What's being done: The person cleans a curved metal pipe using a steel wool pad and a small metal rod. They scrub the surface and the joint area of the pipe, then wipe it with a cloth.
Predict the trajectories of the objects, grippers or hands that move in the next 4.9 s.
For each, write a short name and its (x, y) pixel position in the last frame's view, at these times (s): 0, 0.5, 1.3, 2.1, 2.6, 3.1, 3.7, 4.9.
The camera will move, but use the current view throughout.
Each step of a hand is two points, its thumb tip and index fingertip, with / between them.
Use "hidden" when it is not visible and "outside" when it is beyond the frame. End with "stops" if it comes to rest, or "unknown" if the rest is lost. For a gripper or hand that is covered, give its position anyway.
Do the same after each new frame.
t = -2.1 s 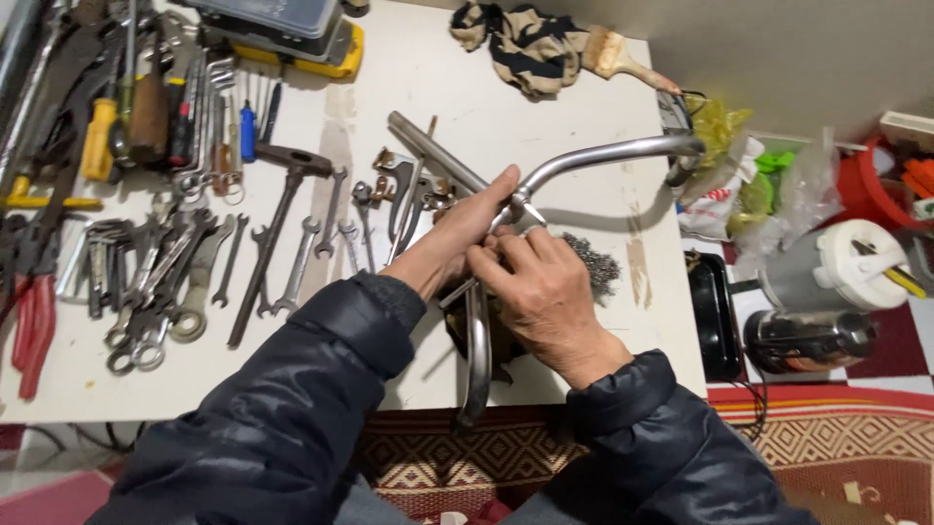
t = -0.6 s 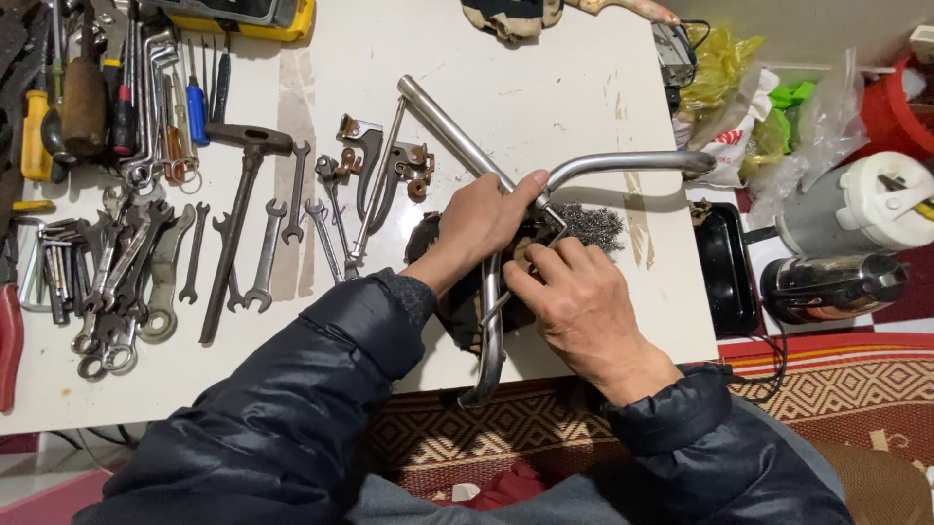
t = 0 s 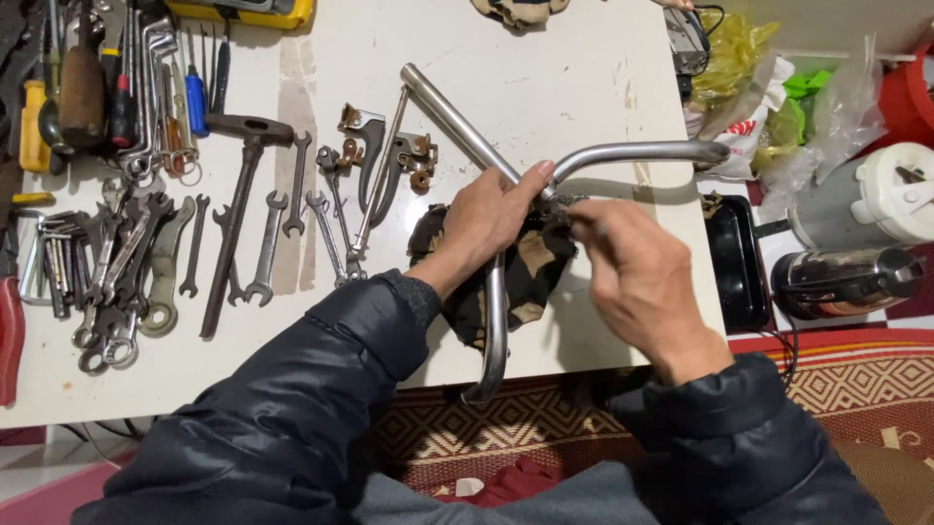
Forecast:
L-shaped metal hex key: (587, 223) (638, 179) (638, 172) (638, 161) (635, 166) (636, 167) (638, 172) (523, 278)
left hand: (553, 165)/(517, 206) (558, 164)/(520, 183) (592, 248)/(535, 177) (591, 227)/(534, 184) (562, 203)/(521, 186) (548, 182)/(521, 228) (543, 186)/(517, 238) (547, 181)/(519, 240)
right hand: (575, 229)/(565, 218) (631, 182)/(611, 182) (636, 156)/(625, 162) (633, 151)/(631, 150) (644, 139)/(661, 120) (647, 139)/(663, 127) (642, 150)/(662, 139) (499, 307)/(485, 303)

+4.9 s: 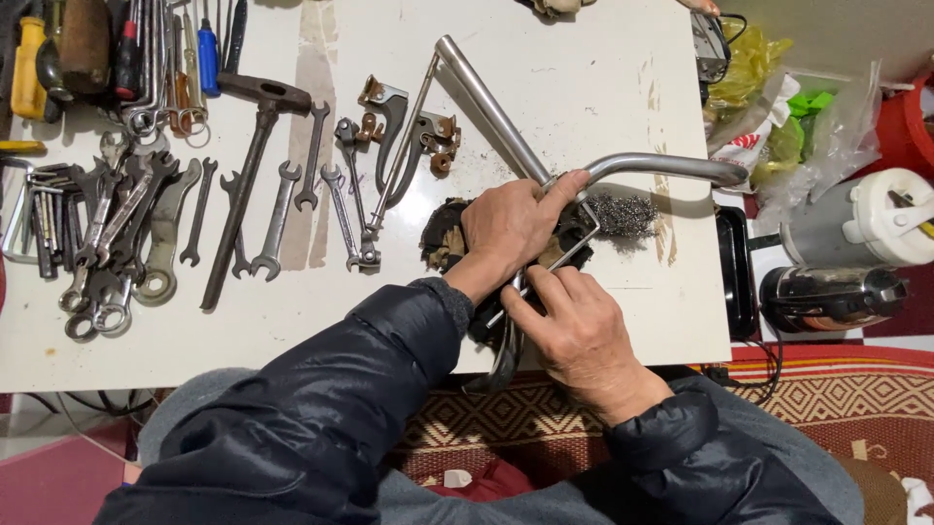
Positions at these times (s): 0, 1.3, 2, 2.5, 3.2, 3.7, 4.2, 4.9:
L-shaped metal hex key: (552, 270) (647, 218) (680, 186) (679, 177) (632, 204) (552, 262) (599, 238) (684, 180)
left hand: (584, 172)/(544, 232) (586, 175)/(544, 206) (586, 175)/(545, 208) (580, 180)/(535, 206) (583, 171)/(535, 200) (589, 174)/(563, 181) stops
right hand: (526, 298)/(510, 293) (659, 204)/(636, 206) (714, 159)/(694, 165) (708, 146)/(690, 157) (638, 212)/(612, 219) (539, 278)/(520, 277) (609, 241)/(580, 244) (709, 156)/(696, 162)

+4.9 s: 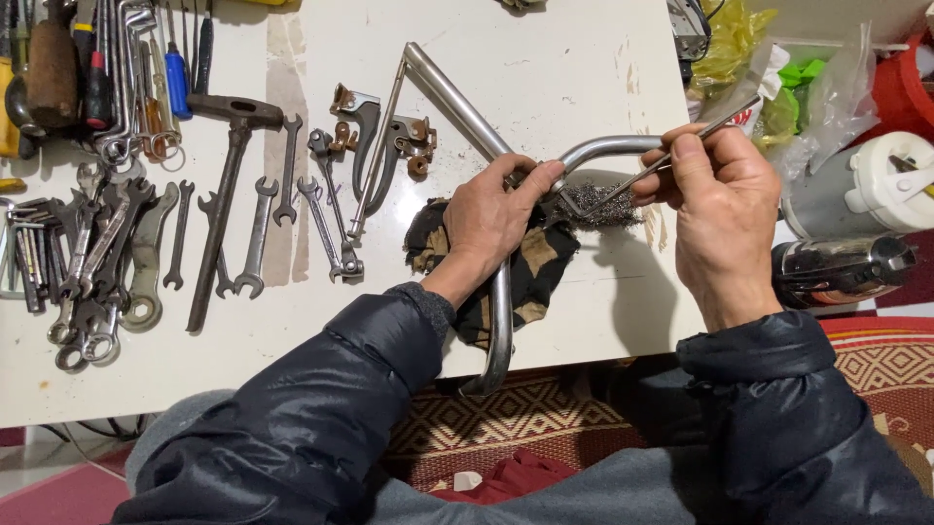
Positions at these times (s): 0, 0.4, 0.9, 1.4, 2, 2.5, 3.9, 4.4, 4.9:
L-shaped metal hex key: (658, 163) (653, 164) (642, 166) (536, 255) (575, 235) (644, 161) (545, 254) (546, 257) (541, 267)
left hand: (556, 165)/(539, 178) (557, 165)/(539, 179) (554, 165)/(537, 176) (564, 161)/(540, 171) (564, 162)/(541, 173) (561, 163)/(540, 173) (560, 162)/(543, 173) (536, 161)/(546, 157) (540, 167)/(545, 159)
right hand: (682, 137)/(669, 143) (683, 131)/(669, 142) (652, 151)/(636, 161) (513, 274)/(503, 268) (532, 277)/(524, 256) (641, 151)/(646, 131) (538, 268)/(521, 261) (539, 269)/(522, 265) (523, 280)/(509, 283)

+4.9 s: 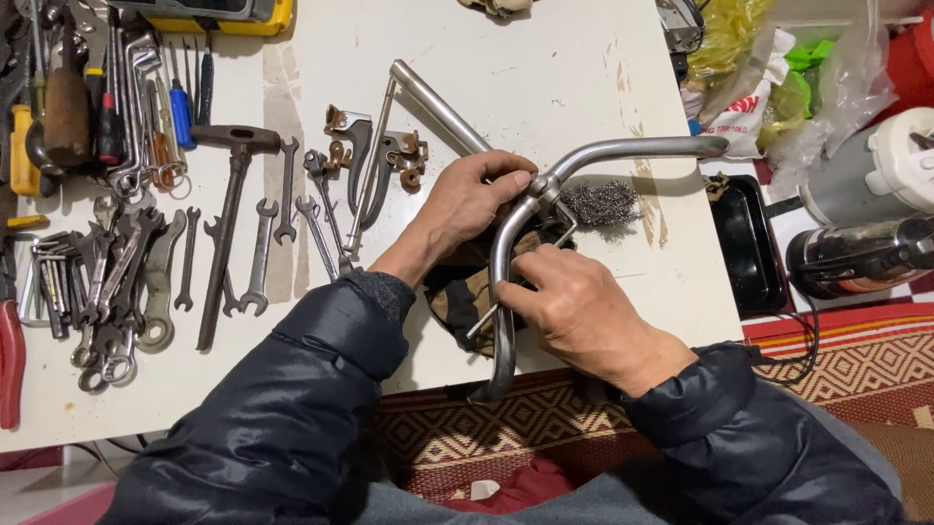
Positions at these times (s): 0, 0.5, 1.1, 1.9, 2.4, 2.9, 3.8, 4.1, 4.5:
L-shaped metal hex key: (528, 273) (528, 274) (612, 190) (654, 164) (650, 166) (650, 168) (644, 164) (647, 157) (636, 184)
right hand: (511, 287)/(498, 291) (517, 285)/(512, 283) (609, 188)/(595, 186) (647, 158)/(634, 158) (652, 155)/(641, 160) (653, 154)/(643, 161) (650, 147)/(642, 153) (643, 145)/(635, 146) (626, 187)/(610, 184)

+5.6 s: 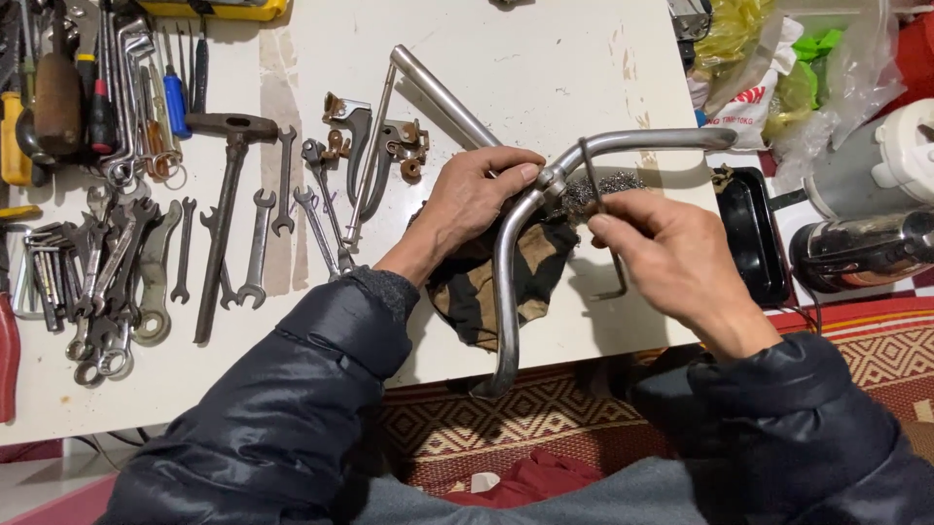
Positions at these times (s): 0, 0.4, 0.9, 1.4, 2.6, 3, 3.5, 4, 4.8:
L-shaped metal hex key: (604, 226) (676, 165) (670, 163) (666, 161) (592, 229) (627, 219) (625, 249) (614, 257) (621, 249)
right hand: (598, 223)/(590, 211) (674, 155)/(682, 165) (664, 151)/(670, 163) (661, 154)/(669, 166) (593, 223)/(577, 227) (619, 208)/(606, 194) (617, 235)/(607, 225) (603, 248)/(597, 244) (607, 248)/(612, 236)

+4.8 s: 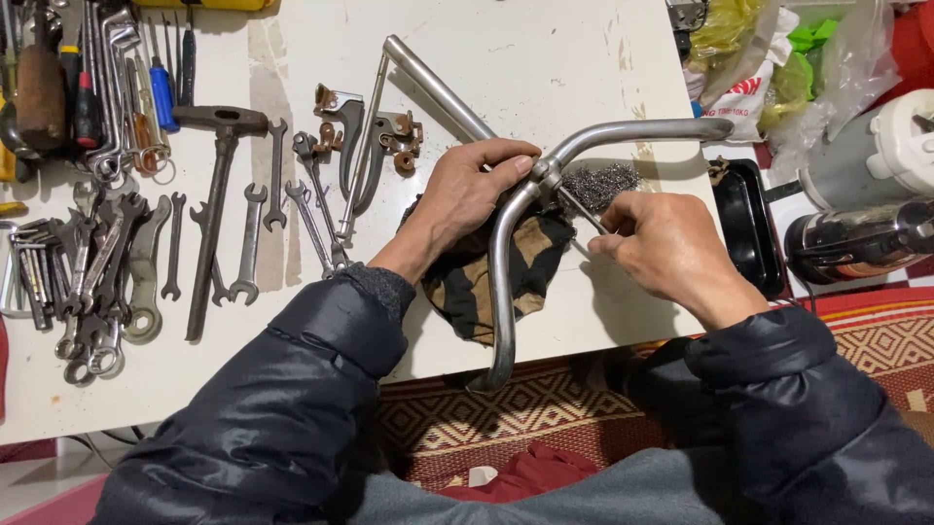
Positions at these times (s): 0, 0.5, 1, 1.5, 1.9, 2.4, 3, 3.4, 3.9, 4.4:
right hand: (602, 242)/(608, 229) (594, 223)/(593, 229) (586, 231)/(603, 226) (594, 230)/(602, 228) (591, 230)/(605, 224) (588, 214)/(588, 220) (586, 213)/(596, 213) (578, 217)/(583, 220) (585, 217)/(594, 211) (575, 214)/(581, 215)

